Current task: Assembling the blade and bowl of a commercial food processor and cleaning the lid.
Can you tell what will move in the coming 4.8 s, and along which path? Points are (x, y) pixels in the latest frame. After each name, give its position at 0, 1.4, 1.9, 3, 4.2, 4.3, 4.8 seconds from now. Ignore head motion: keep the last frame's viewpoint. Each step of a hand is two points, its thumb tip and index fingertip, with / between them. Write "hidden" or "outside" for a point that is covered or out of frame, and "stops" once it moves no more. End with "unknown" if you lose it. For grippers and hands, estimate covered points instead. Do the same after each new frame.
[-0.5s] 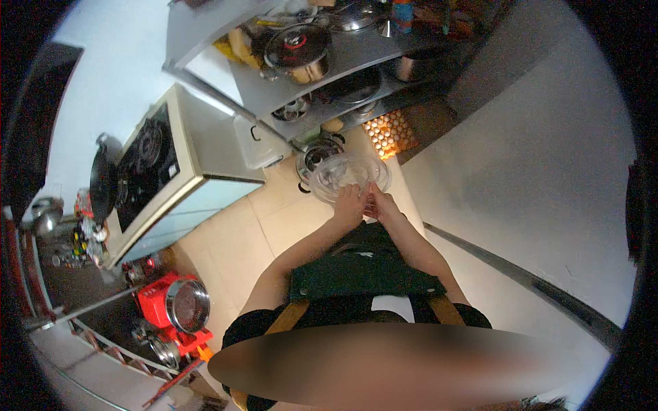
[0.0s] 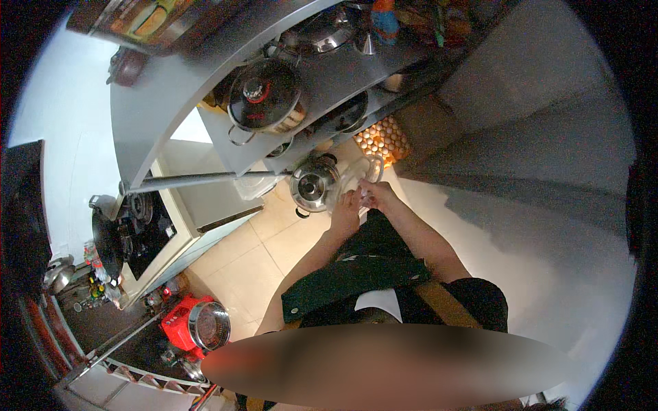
clear round plastic lid: (357, 180) (418, 312) (414, 301) (373, 160) (360, 208) (359, 211) (374, 187)
left hand: (357, 212)/(358, 189) (398, 310)/(409, 311) (392, 306)/(403, 298) (358, 167)/(358, 170) (365, 234)/(363, 219) (365, 237)/(362, 222) (373, 221)/(375, 203)
right hand: (362, 181)/(362, 187) (416, 317)/(413, 315) (420, 318)/(417, 311) (419, 278)/(418, 275) (376, 213)/(373, 219) (373, 216)/(372, 222) (387, 199)/(388, 199)

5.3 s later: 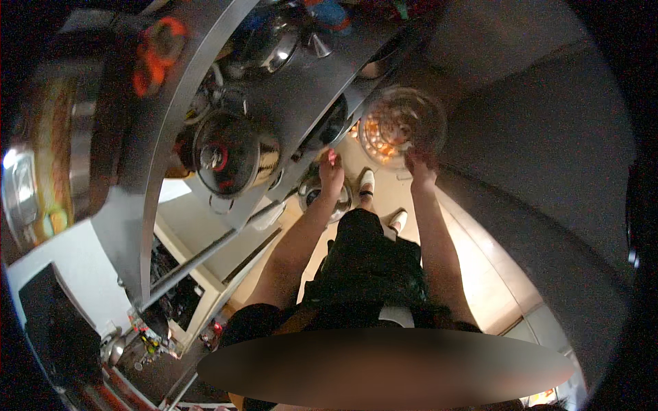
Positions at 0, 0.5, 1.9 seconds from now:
clear round plastic lid: (402, 126) (415, 135) (393, 66)
left hand: (340, 154)/(338, 152) (368, 63)/(371, 63) (361, 97)/(361, 93)
right hand: (413, 155)/(419, 152) (417, 168)/(430, 161) (396, 73)/(401, 74)

